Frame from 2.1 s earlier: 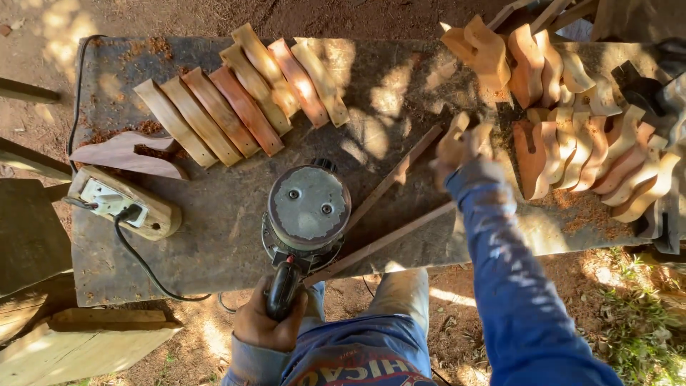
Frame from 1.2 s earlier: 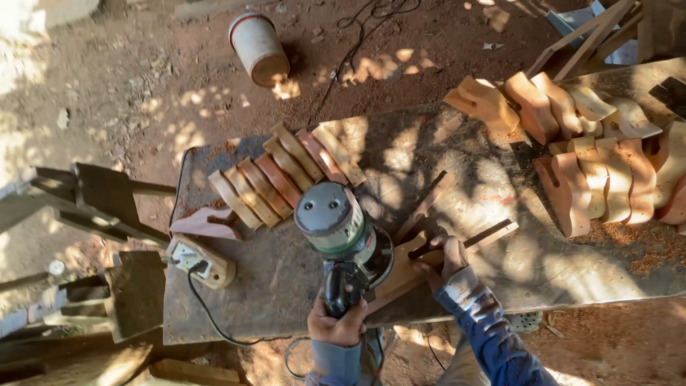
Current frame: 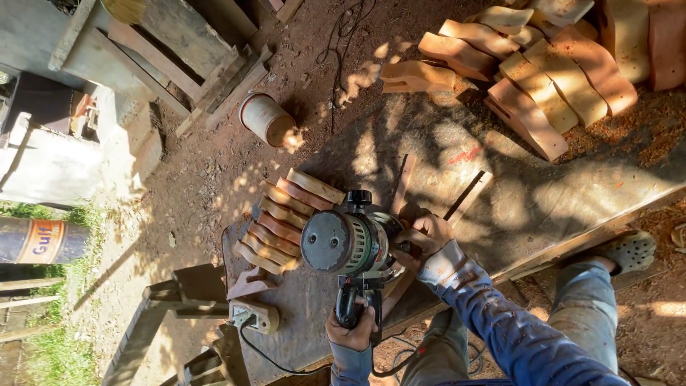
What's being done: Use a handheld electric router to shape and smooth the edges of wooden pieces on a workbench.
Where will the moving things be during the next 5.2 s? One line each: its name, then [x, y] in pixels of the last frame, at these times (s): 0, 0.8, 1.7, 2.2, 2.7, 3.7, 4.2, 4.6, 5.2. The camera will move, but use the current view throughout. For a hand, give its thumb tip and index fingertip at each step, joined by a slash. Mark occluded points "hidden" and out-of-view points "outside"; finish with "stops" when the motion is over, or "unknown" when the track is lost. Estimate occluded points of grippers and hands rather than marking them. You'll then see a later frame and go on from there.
handheld electric router: [347, 244] [342, 229] [339, 226] [341, 233] [340, 242] [333, 268] [331, 281] [328, 288] [328, 296]
curved slotted pale wooden piece: [407, 252] [407, 241] [408, 242] [407, 247] [405, 249] [403, 244] [404, 242] stops
left hand: [372, 311]/[363, 303] [360, 297]/[354, 286] [358, 294]/[351, 283] [361, 300]/[354, 289] [364, 307]/[356, 297] [362, 333]/[352, 323] [367, 347]/[357, 335] [374, 353]/[361, 343] [381, 355]/[368, 345]
right hand: [395, 256]/[398, 241] [400, 242]/[403, 228] [407, 240]/[403, 227] [403, 245]/[403, 232] [410, 230]/[405, 227] [399, 275]/[394, 259] [398, 280]/[394, 265] [396, 282]/[392, 266] [399, 285]/[394, 262]

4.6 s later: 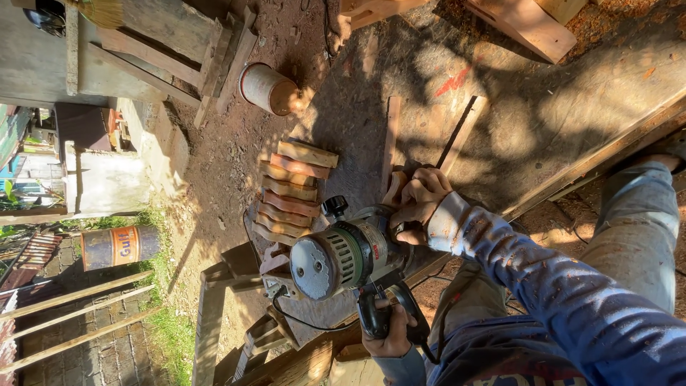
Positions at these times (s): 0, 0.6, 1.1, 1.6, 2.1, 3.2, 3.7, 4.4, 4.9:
handheld electric router: [342, 257] [342, 265] [342, 268] [341, 272] [337, 251] [346, 265] [329, 249] [357, 195] [352, 202]
curved slotted pale wooden piece: [401, 194] [400, 193] [398, 191] [397, 196] [405, 214] [394, 216] [424, 209] [407, 197] [408, 203]
left hand: [400, 310]/[384, 303] [406, 311]/[391, 305] [409, 314]/[391, 307] [410, 320]/[391, 312] [360, 316]/[347, 304] [371, 330]/[359, 311] [361, 309]/[345, 291] [389, 257]/[376, 250] [389, 264]/[378, 258]
right hand: [402, 240]/[395, 225] [407, 242]/[397, 220] [409, 240]/[395, 224] [408, 244]/[395, 230] [420, 231]/[405, 216] [395, 247]/[383, 197] [430, 235]/[417, 182] [402, 210]/[407, 168] [387, 196]/[393, 184]

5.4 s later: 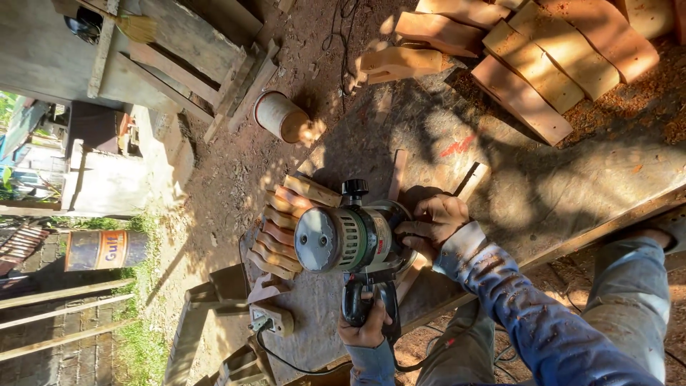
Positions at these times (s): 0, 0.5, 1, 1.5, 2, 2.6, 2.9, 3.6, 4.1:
handheld electric router: [344, 240] [338, 244] [336, 247] [337, 245] [345, 242] [356, 225] [360, 220] [371, 209] [373, 205]
left hand: [378, 303]/[367, 295] [376, 307]/[362, 299] [377, 309]/[361, 299] [377, 309]/[363, 299] [383, 309]/[371, 300] [384, 293]/[375, 283] [381, 287]/[373, 277] [383, 278]/[377, 267] [384, 275]/[377, 262]
right hand: [407, 243]/[401, 230] [401, 244]/[399, 230] [399, 247]/[397, 229] [400, 243]/[400, 229] [408, 245]/[410, 230] [418, 230]/[423, 222] [422, 232]/[429, 222] [436, 225]/[440, 217] [438, 224]/[445, 216]

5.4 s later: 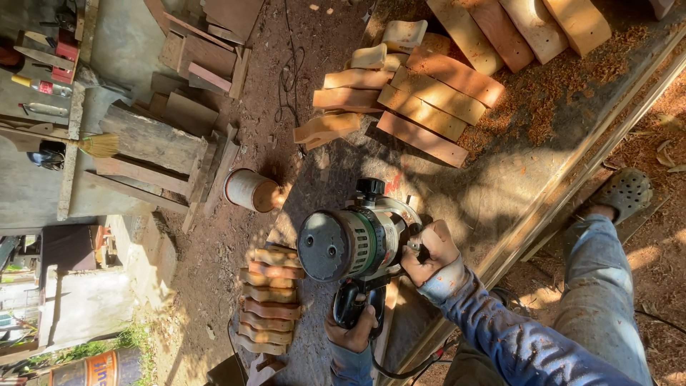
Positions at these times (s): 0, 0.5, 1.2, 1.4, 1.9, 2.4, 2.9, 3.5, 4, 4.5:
handheld electric router: [348, 246] [349, 244] [345, 245] [349, 245] [347, 246] [340, 256] [335, 264] [329, 268] [326, 281] [326, 292]
curved slotted pale wooden piece: [393, 284] [393, 286] [392, 288] [393, 289] [393, 289] [390, 292] [390, 293] [392, 288] [394, 279] [395, 263]
left hand: [367, 309]/[361, 297] [368, 309]/[360, 296] [365, 312]/[357, 298] [368, 313]/[360, 299] [367, 312]/[358, 300] [364, 322]/[355, 309] [359, 327]/[349, 315] [357, 332]/[343, 314] [361, 343]/[350, 332] [361, 353]/[350, 343]
right hand: [407, 244]/[419, 246] [408, 248]/[415, 244] [408, 249]/[413, 251] [410, 249]/[415, 255] [405, 254]/[409, 255] [402, 260]/[405, 267] [404, 270]/[393, 254] [396, 278]/[385, 257] [394, 284]/[380, 263] [393, 289]/[377, 271]

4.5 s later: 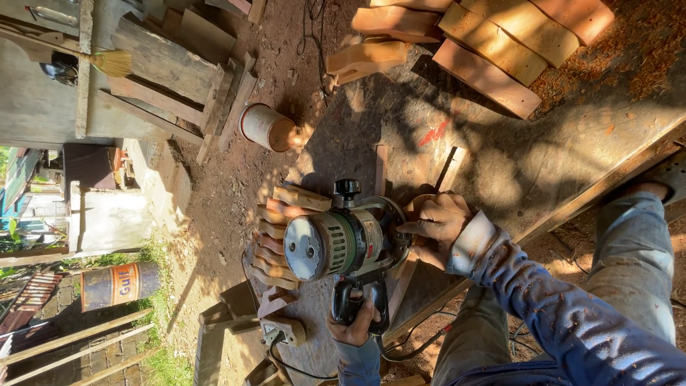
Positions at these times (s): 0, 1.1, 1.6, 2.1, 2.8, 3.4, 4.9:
handheld electric router: [336, 244] [333, 255] [344, 251] [354, 310] [357, 294] [360, 280] [366, 275]
curved slotted pale wooden piece: [418, 220] [415, 221] [405, 236] [393, 268] [318, 305] [296, 334] [357, 341]
left hand: [367, 306]/[357, 295] [370, 315]/[355, 301] [376, 317]/[360, 303] [372, 374]/[361, 355] [379, 369]/[365, 344] [383, 347]/[371, 324] [392, 345]/[379, 323]
right hand: [412, 247]/[398, 227] [412, 256]/[394, 232] [413, 252]/[400, 228] [466, 208]/[459, 185] [425, 267]/[414, 240] [411, 302]/[385, 293] [461, 316]/[444, 322]

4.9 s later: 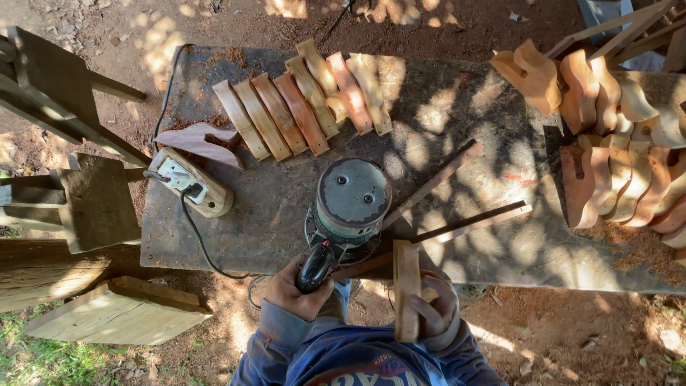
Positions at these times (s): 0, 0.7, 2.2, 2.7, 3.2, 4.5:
handheld electric router: [347, 212] [346, 221] [348, 238] hidden hidden [343, 190]
curved slotted pale wooden piece: [407, 289] [424, 152] [394, 105] stops
curved slotted orange wooden piece: [528, 75] [528, 75] [541, 123] [506, 180] [415, 262] [439, 231]
left hand: [329, 288]/[321, 260] [329, 296]/[323, 268] [324, 304]/[308, 283] unknown
right hand: [405, 299]/[413, 300] [418, 194]/[430, 160] [571, 137]/[560, 104] [499, 185]/[509, 171] [435, 220]/[442, 205] [416, 245]/[421, 221]

